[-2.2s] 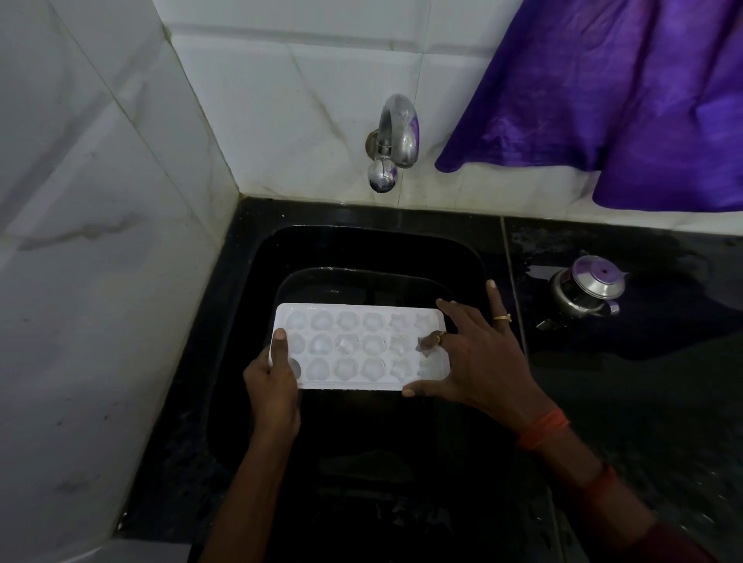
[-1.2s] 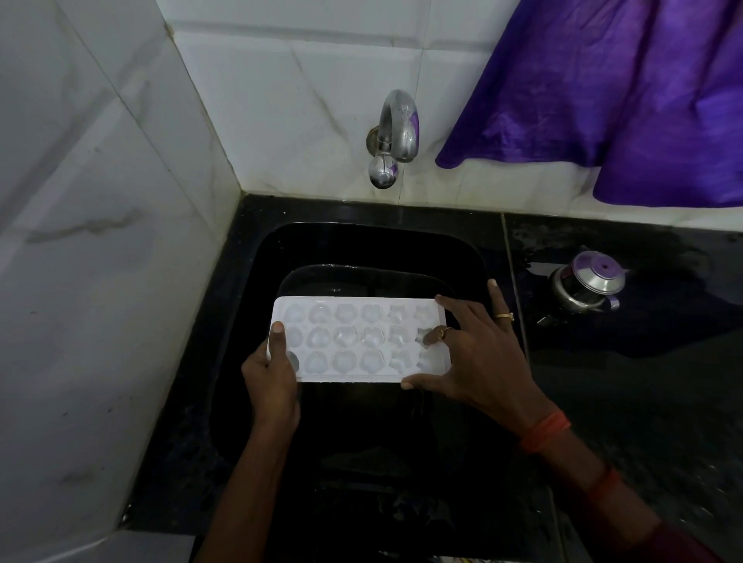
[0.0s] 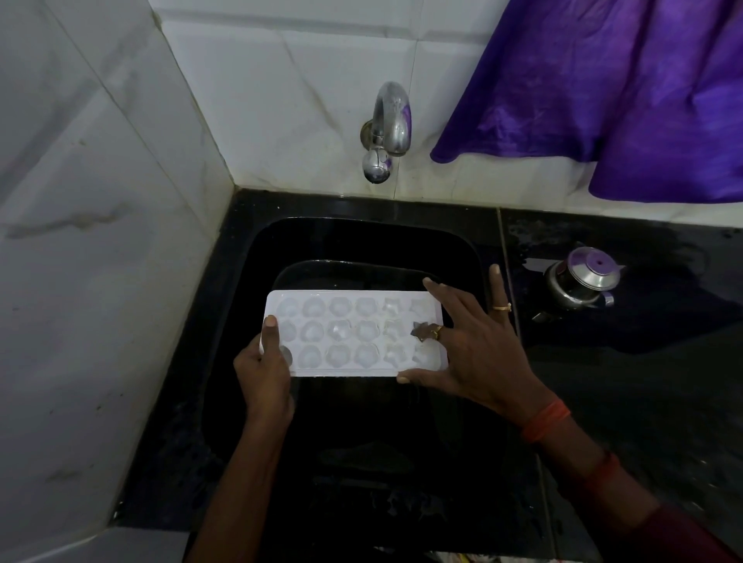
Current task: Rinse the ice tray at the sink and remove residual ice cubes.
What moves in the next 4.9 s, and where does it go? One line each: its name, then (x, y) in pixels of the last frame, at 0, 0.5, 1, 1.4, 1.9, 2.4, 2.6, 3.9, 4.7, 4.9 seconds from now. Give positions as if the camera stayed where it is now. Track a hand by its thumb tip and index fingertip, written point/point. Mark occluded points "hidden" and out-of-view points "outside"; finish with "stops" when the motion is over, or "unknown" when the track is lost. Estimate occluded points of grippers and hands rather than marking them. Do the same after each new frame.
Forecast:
left hand: (272, 317)/(286, 338) (276, 316)/(288, 335) (276, 317)/(291, 333) (275, 320)/(286, 352) (279, 321)/(287, 358) (280, 320)/(288, 356) (278, 320)/(291, 346) (274, 318)/(289, 341) (274, 323)/(279, 360) (271, 321)/(285, 345)
right hand: (397, 373)/(421, 331) (401, 373)/(424, 332) (407, 373)/(430, 350) (405, 375)/(428, 360) (405, 376)/(429, 363) (405, 374)/(429, 361) (404, 372)/(429, 361) (412, 379)/(427, 366) (415, 381)/(432, 364) (415, 376)/(430, 357)

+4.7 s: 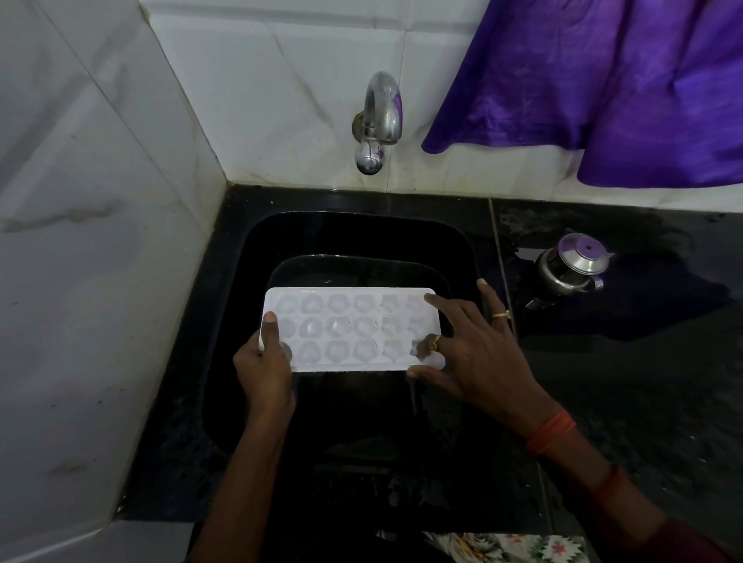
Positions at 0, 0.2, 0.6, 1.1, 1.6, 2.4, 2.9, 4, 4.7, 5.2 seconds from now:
left hand: (272, 314)/(278, 351) (269, 313)/(284, 336) (268, 313)/(273, 350) (268, 315)/(275, 351) (274, 320)/(277, 360) (272, 317)/(281, 350) (273, 317)/(280, 352) (273, 320)/(280, 357) (278, 321)/(281, 361) (273, 320)/(282, 353)
right hand: (413, 366)/(429, 351) (412, 362)/(427, 344) (412, 363)/(422, 348) (412, 365)/(422, 350) (402, 379)/(404, 352) (402, 376)/(403, 358) (406, 378)/(406, 358) (405, 380)/(407, 364) (406, 383)/(408, 368) (402, 375)/(404, 362)

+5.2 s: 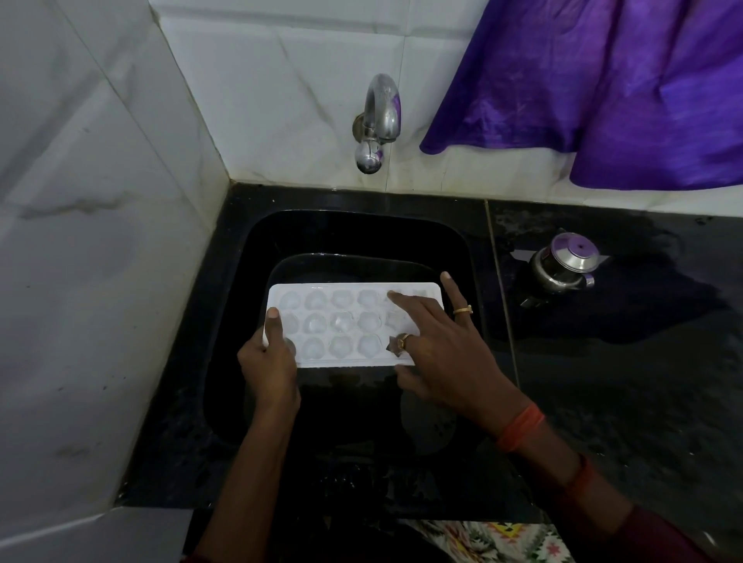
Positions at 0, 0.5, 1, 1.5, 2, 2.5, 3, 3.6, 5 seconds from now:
right hand: (398, 364)/(401, 353) (394, 364)/(400, 350) (399, 372)/(401, 349) (399, 374)/(404, 355) (389, 379)/(400, 339) (376, 377)/(400, 334) (380, 377)/(403, 331) (378, 373)/(408, 335) (381, 387)/(411, 342)

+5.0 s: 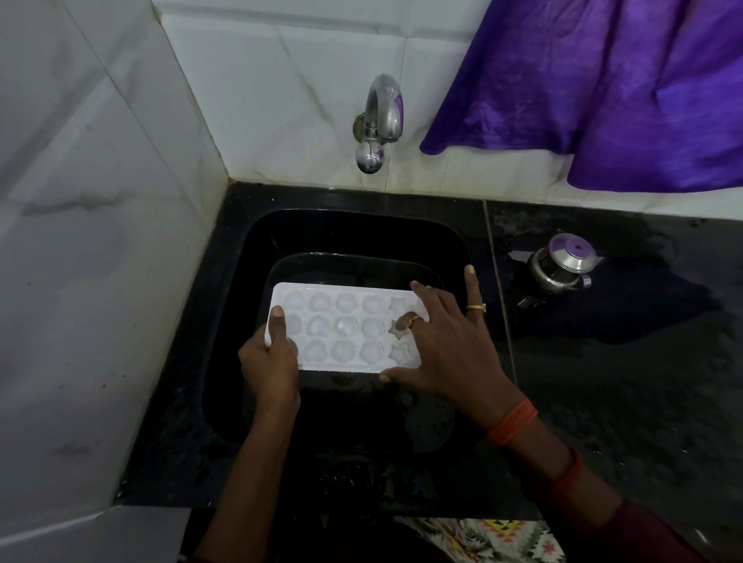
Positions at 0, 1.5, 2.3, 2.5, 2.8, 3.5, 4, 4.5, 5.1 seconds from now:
right hand: (382, 386)/(412, 341) (393, 395)/(403, 347) (384, 385)/(402, 340) (383, 390)/(396, 338) (370, 381)/(396, 314) (361, 370)/(391, 310) (361, 371)/(395, 315) (363, 372)/(399, 319) (367, 378)/(399, 318)

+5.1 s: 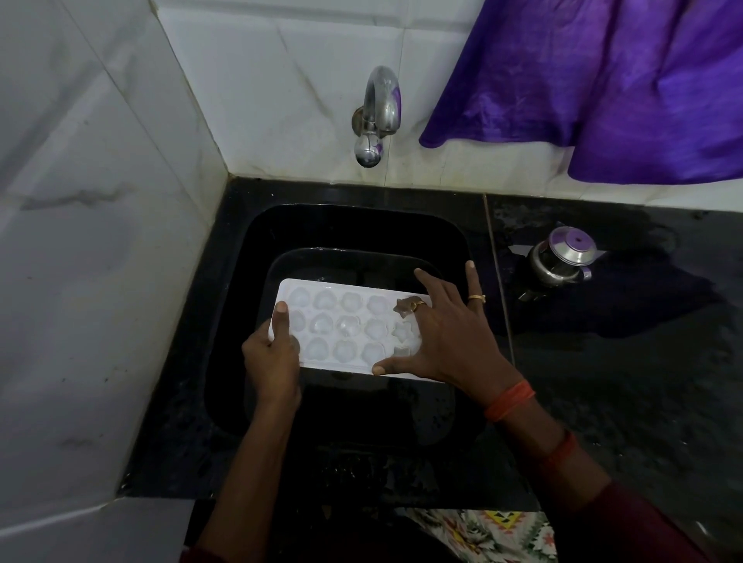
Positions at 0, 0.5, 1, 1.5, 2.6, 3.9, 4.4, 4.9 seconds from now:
right hand: (366, 371)/(398, 312) (368, 375)/(405, 321) (372, 377)/(405, 317) (376, 381)/(404, 317) (373, 380)/(399, 312) (362, 336)/(386, 319) (363, 333)/(388, 315) (364, 326)/(390, 314)

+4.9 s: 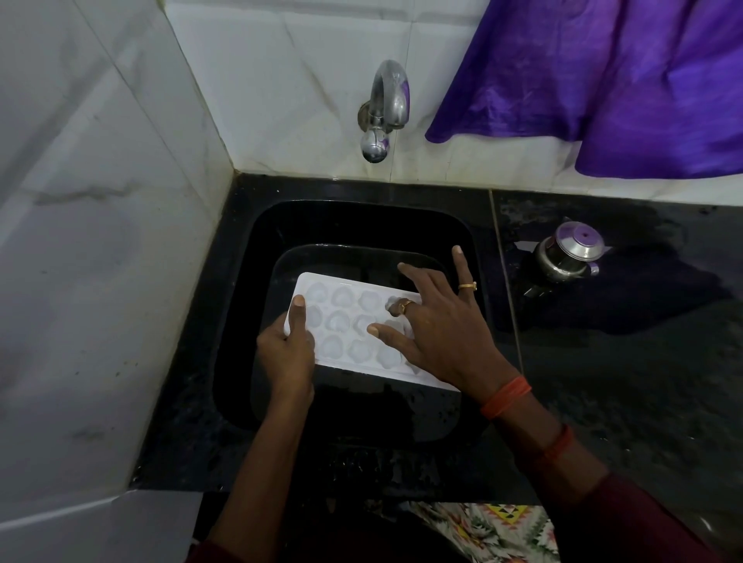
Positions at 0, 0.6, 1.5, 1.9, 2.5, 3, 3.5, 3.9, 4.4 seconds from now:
right hand: (372, 321)/(398, 309) (375, 316)/(400, 310) (377, 324)/(398, 318) (377, 323)/(396, 314) (378, 326)/(401, 314) (373, 327)/(397, 316) (375, 321)/(394, 313) (375, 327)/(398, 306) (366, 338)/(380, 323)

